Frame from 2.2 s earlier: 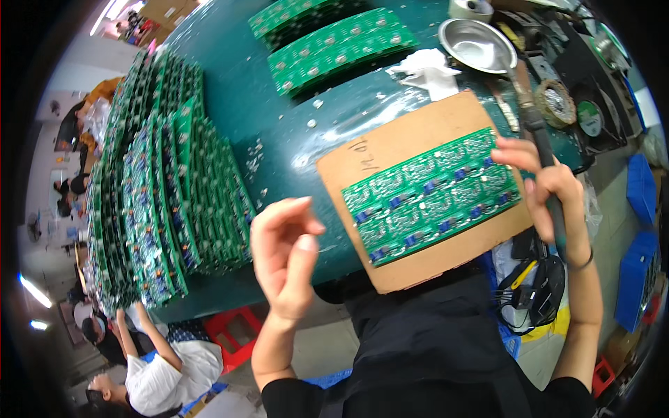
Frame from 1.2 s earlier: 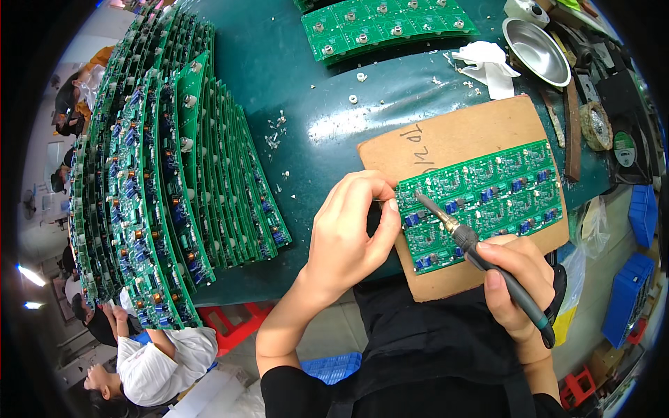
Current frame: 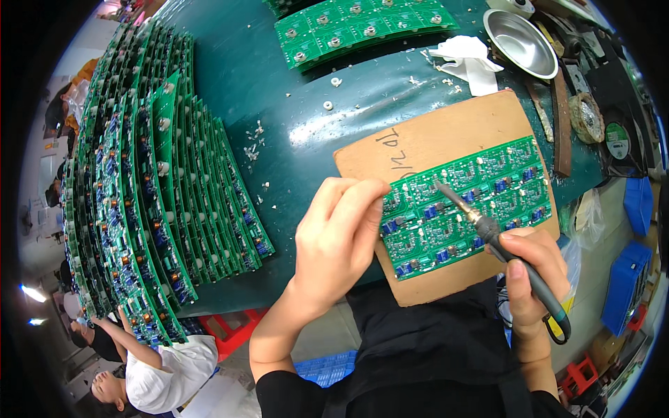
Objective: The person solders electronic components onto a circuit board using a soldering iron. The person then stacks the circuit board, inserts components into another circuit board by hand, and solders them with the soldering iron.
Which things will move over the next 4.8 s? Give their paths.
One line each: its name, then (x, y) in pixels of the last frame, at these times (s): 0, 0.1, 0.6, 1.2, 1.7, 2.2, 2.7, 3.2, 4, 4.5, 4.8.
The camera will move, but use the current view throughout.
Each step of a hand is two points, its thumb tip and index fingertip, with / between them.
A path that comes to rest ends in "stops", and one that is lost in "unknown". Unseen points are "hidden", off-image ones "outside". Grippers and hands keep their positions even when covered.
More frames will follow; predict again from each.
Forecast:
soldering iron: (500, 245) (493, 242) (495, 239) (494, 243) (496, 237) (528, 227) (520, 223) (523, 218) (548, 208) (550, 208) (549, 201)
left hand: (375, 205)/(374, 195) (398, 196)/(397, 188) (408, 192)/(410, 184) (403, 194)/(407, 186) (408, 193)/(413, 188) (404, 194)/(410, 185) (440, 178)/(440, 171) (441, 176)/(448, 170) (468, 165)/(472, 156) (472, 167)/(477, 161) (475, 163)/(483, 158)
right hand: (508, 261)/(506, 236) (500, 260)/(499, 236) (499, 257)/(496, 233) (500, 256)/(496, 234) (500, 251)/(497, 228) (538, 244)/(534, 222) (524, 236)/(520, 214) (529, 231)/(523, 211) (552, 223)/(547, 202) (556, 221)/(550, 201) (556, 215)/(548, 198)

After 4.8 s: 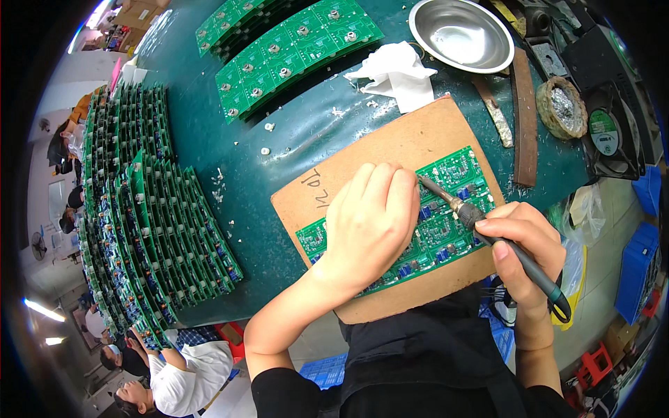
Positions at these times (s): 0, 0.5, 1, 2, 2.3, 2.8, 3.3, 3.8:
soldering iron: (485, 229) (581, 178) (521, 223) (518, 211) (582, 176) (426, 309) (382, 320) (385, 321)
left hand: (406, 188)/(408, 185) (119, 182)/(132, 145) (431, 173)/(430, 164) (435, 166)/(439, 165) (430, 175)/(433, 170) (309, 270)/(308, 269) (323, 269)/(318, 268) (327, 266)/(323, 268)
right hand: (494, 245)/(484, 225) (580, 186)/(582, 164) (530, 238)/(527, 220) (529, 228)/(521, 206) (580, 186)/(582, 164) (437, 331)/(439, 306) (392, 332)/(380, 319) (396, 332)/(384, 318)

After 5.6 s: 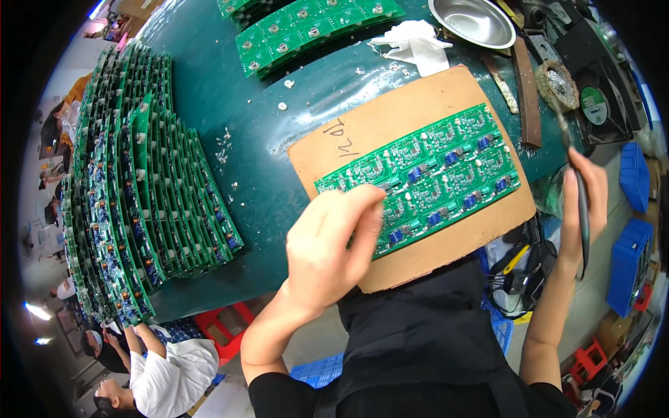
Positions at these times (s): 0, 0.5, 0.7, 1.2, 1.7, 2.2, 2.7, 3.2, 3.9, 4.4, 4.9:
soldering iron: (575, 167) (491, 240) (488, 239) (496, 234) (523, 223) (530, 218) (571, 170) (570, 199) (545, 205) (565, 191) (547, 212)
left hand: (372, 213)/(374, 203) (410, 193)/(410, 190) (408, 194)/(413, 189) (410, 193)/(417, 188) (438, 181)/(444, 172) (443, 178)/(450, 173) (428, 176)/(435, 167) (476, 131)/(468, 112) (473, 164)/(481, 155) (474, 161)/(484, 155) (371, 203)/(378, 191)
right hand: (572, 165)/(573, 147) (498, 256)/(495, 235) (496, 257)/(490, 235) (508, 251)/(504, 231) (536, 238)/(529, 221) (539, 234)/(533, 215) (580, 191)/(574, 171) (583, 214)/(574, 196) (555, 220)/(548, 204) (576, 202)/(568, 184) (550, 239)/(551, 213)

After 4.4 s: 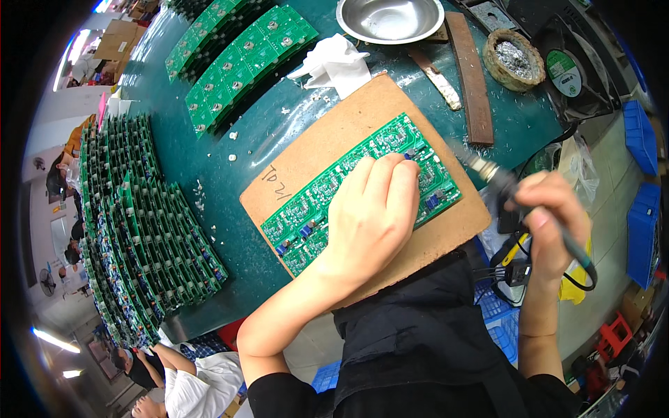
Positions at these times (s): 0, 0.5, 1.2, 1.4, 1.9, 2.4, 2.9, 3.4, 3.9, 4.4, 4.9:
soldering iron: (520, 196) (488, 230) (510, 215) (488, 176) (480, 151) (514, 193) (423, 286) (395, 286) (388, 264) (482, 182) (482, 153)
green circuit board panel: (359, 199) (357, 208) (341, 220) (347, 210) (348, 218) (347, 240) (301, 294) (292, 295) (320, 246) (337, 285) (76, 241)
left hand: (406, 178)/(412, 172) (299, 243)/(295, 236) (272, 252)/(252, 241) (278, 232)/(264, 214) (274, 270)/(255, 269) (253, 248)/(243, 249) (252, 217)/(247, 206) (215, 254)/(233, 234) (261, 248)/(245, 234) (276, 319)/(264, 326) (105, 311)/(103, 317)
right hand: (535, 209)/(524, 187) (493, 261)/(494, 230) (480, 251)/(482, 222) (457, 196)/(468, 187) (451, 201)/(463, 170) (448, 234)/(460, 233) (376, 310)/(350, 343) (364, 306)/(322, 346) (369, 302)/(324, 337) (506, 245)/(529, 196) (480, 189)/(484, 167)

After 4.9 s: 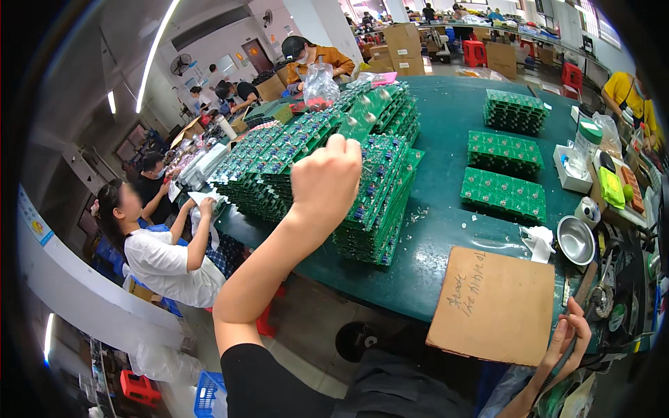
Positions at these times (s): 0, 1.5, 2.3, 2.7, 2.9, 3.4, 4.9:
soldering iron: (574, 310) (570, 319) (561, 331) (557, 333) (578, 348) (564, 345) (576, 350)
green circuit board panel: (366, 115) (352, 164) stops
green circuit board panel: (504, 193) (504, 193) (504, 193) (505, 193) (507, 191) (508, 190) (486, 255)
cardboard pad with pink foam backing: (494, 305) (494, 305) (494, 308) (494, 309) (499, 314) (491, 327) (477, 348)
left hand: (347, 163)/(347, 161) (385, 188)/(367, 173) (451, 179)/(448, 183) (463, 188)/(458, 187) (463, 183)/(459, 181) (457, 186)/(454, 185) (415, 259)/(415, 255)
right hand: (564, 326)/(571, 316) (559, 333)/(563, 321) (514, 370)/(540, 361) (526, 371)/(534, 364) (535, 375)/(552, 373) (540, 354)/(551, 359) (539, 376)/(550, 384)

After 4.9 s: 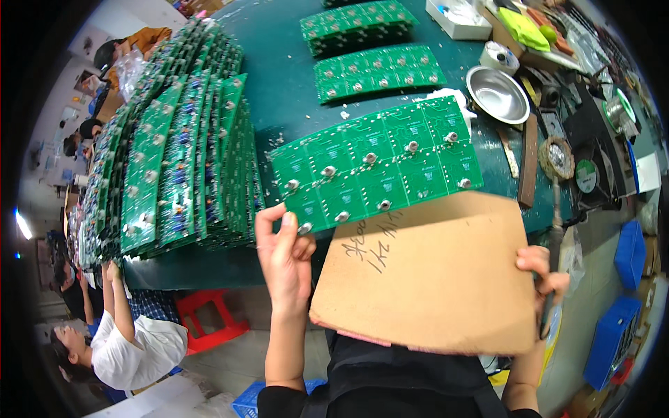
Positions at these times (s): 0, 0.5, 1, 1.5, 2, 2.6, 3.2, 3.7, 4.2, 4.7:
soldering iron: (556, 235) (582, 193) (560, 203) (550, 195) (521, 168) (529, 194) (405, 259) (391, 252) (395, 250) (441, 249)
green circuit board panel: (378, 164) hidden hidden hidden (425, 216) (414, 227) stops
cardboard pad with pink foam backing: (429, 275) (444, 210) (437, 219) (427, 220) (431, 225) (416, 224) stops
thin solder wire: hidden hidden hidden (280, 256) hidden hidden (333, 209) (343, 214) (340, 215) hidden
left hand: (288, 215)/(285, 210) (348, 224)/(341, 217) (340, 251)/(331, 242) (323, 242)/(324, 216) (337, 222)/(341, 224) (323, 248)/(345, 234) (336, 209)/(330, 205) (344, 213)/(339, 209) (345, 215)/(340, 209) (342, 211)/(341, 202)
right hand: (523, 279)/(539, 282) (569, 197)/(583, 215) (540, 191)/(553, 203) (524, 195)/(544, 200) (513, 207)/(524, 205) (513, 229)/(523, 223) (408, 277)/(409, 252) (393, 272)/(390, 247) (403, 271)/(394, 245) (445, 268)/(446, 246)

